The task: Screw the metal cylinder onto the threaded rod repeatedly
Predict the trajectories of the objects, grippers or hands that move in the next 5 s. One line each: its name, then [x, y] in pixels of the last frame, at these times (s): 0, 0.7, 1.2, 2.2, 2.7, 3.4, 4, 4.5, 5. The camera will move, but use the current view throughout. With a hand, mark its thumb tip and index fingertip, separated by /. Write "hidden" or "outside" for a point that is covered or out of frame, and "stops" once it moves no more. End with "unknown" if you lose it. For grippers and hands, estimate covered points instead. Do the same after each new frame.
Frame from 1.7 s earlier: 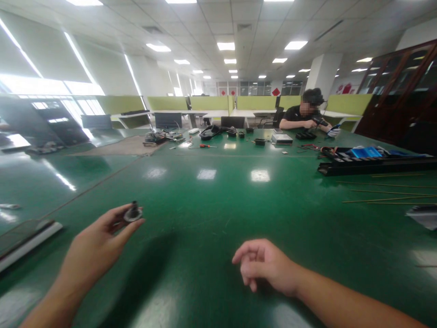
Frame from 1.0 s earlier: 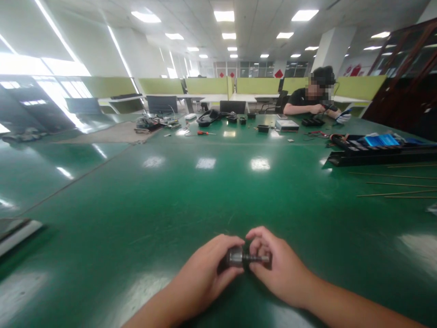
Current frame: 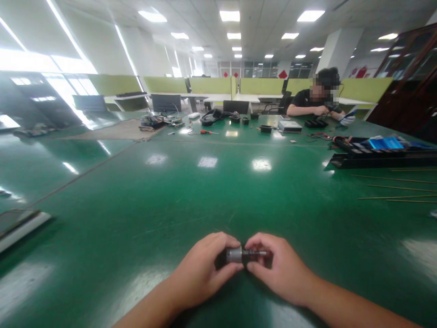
metal cylinder with black shaft: [236, 255] [237, 257] [237, 258] [237, 259] [236, 258] [233, 256] [233, 255] [231, 252] [228, 250]
left hand: [237, 265]/[240, 251] [238, 268]/[241, 255] [239, 269]/[242, 257] [239, 269]/[241, 256] [237, 268]/[240, 255] [237, 266]/[239, 253] [235, 264]/[238, 253] [233, 263]/[236, 249] [229, 260]/[237, 244]
right hand: [252, 268]/[246, 258] [247, 263]/[246, 263] [247, 264]/[248, 264] [249, 264]/[249, 265] [249, 264]/[251, 266] [249, 262]/[252, 264] [249, 262]/[252, 263] [250, 260]/[252, 261] [250, 258]/[253, 260]

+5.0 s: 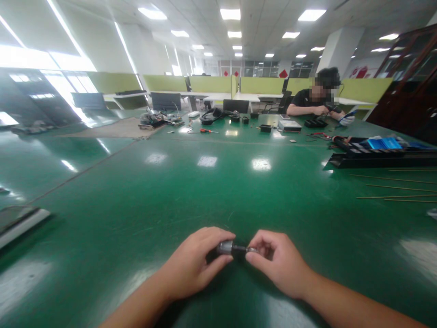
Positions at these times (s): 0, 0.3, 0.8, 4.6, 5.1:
right hand: [248, 256]/[251, 258] [248, 256]/[251, 258] [248, 255]/[252, 256] [237, 291]/[228, 284] [238, 291]/[229, 284]

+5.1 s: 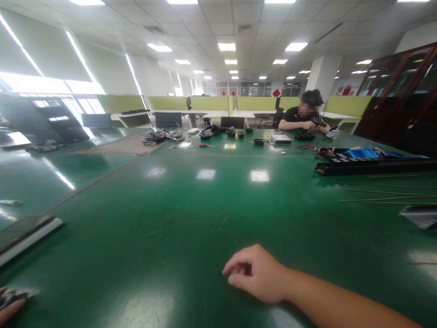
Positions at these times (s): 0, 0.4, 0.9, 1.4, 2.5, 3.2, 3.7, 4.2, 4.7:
metal cylinder with black shaft: hidden hidden [216, 224] [223, 244] [228, 252] stops
small metal coil spring: hidden hidden [223, 223] [234, 244] [242, 252] stops
right hand: [229, 283]/[222, 278] [229, 281]/[223, 277] [242, 244]/[241, 232] [239, 259]/[234, 243] [236, 256]/[237, 260] [237, 258]/[238, 261] [237, 258]/[239, 260] stops

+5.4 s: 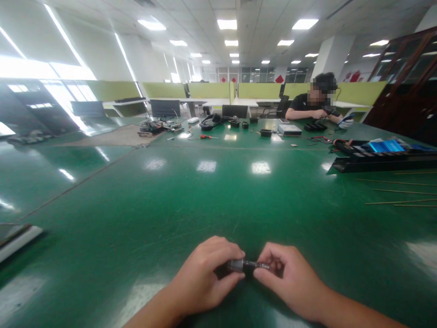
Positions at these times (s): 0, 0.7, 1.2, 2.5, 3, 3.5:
small metal coil spring: [262, 266] [262, 264] [263, 263] [260, 268] [258, 271] [250, 281]
left hand: [240, 274]/[245, 265] [237, 272]/[243, 261] [233, 268]/[240, 256] unknown
right hand: [256, 272]/[261, 275] [257, 271]/[263, 274] [258, 269]/[265, 273] [256, 274]/[264, 277] [253, 279]/[257, 280] [250, 297]/[244, 284]

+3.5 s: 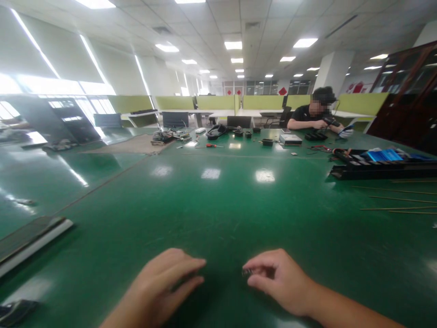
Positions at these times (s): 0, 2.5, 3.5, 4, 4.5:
metal cylinder with black shaft: hidden [126, 238] [243, 257] stops
small metal coil spring: hidden [127, 230] [257, 257] [260, 257] [260, 259]
left hand: [192, 278]/[200, 262] [150, 247]/[149, 231] [246, 266]/[248, 255] stops
right hand: [247, 284]/[242, 275] [248, 306]/[244, 299] [260, 268]/[251, 254] [258, 265]/[255, 264] [257, 267]/[257, 266]

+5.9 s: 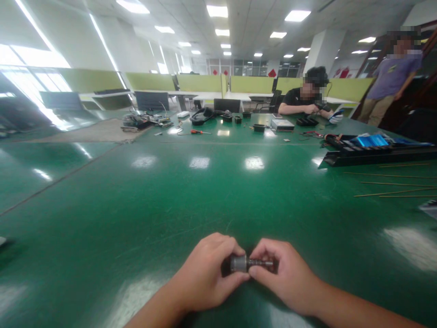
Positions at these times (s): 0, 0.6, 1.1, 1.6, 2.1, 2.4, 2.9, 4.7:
metal cylinder with black shaft: [240, 264] [238, 263] [236, 262] [234, 260] [233, 258] [232, 255] [229, 254] hidden
small metal coil spring: [257, 263] [256, 262] [256, 260] [258, 258] [258, 257] [260, 254] [260, 254] [249, 254]
left hand: [244, 273]/[242, 261] [242, 273]/[240, 261] [240, 271]/[238, 260] [239, 270]/[237, 257] [237, 269]/[236, 255] [235, 266]/[234, 252] [233, 265]/[233, 251] unknown
right hand: [252, 272]/[254, 271] [253, 270]/[253, 267] [252, 267]/[252, 265] [253, 267]/[254, 265] [253, 265]/[255, 262] [253, 261]/[257, 261] [253, 261]/[258, 262] [247, 260]/[251, 257]

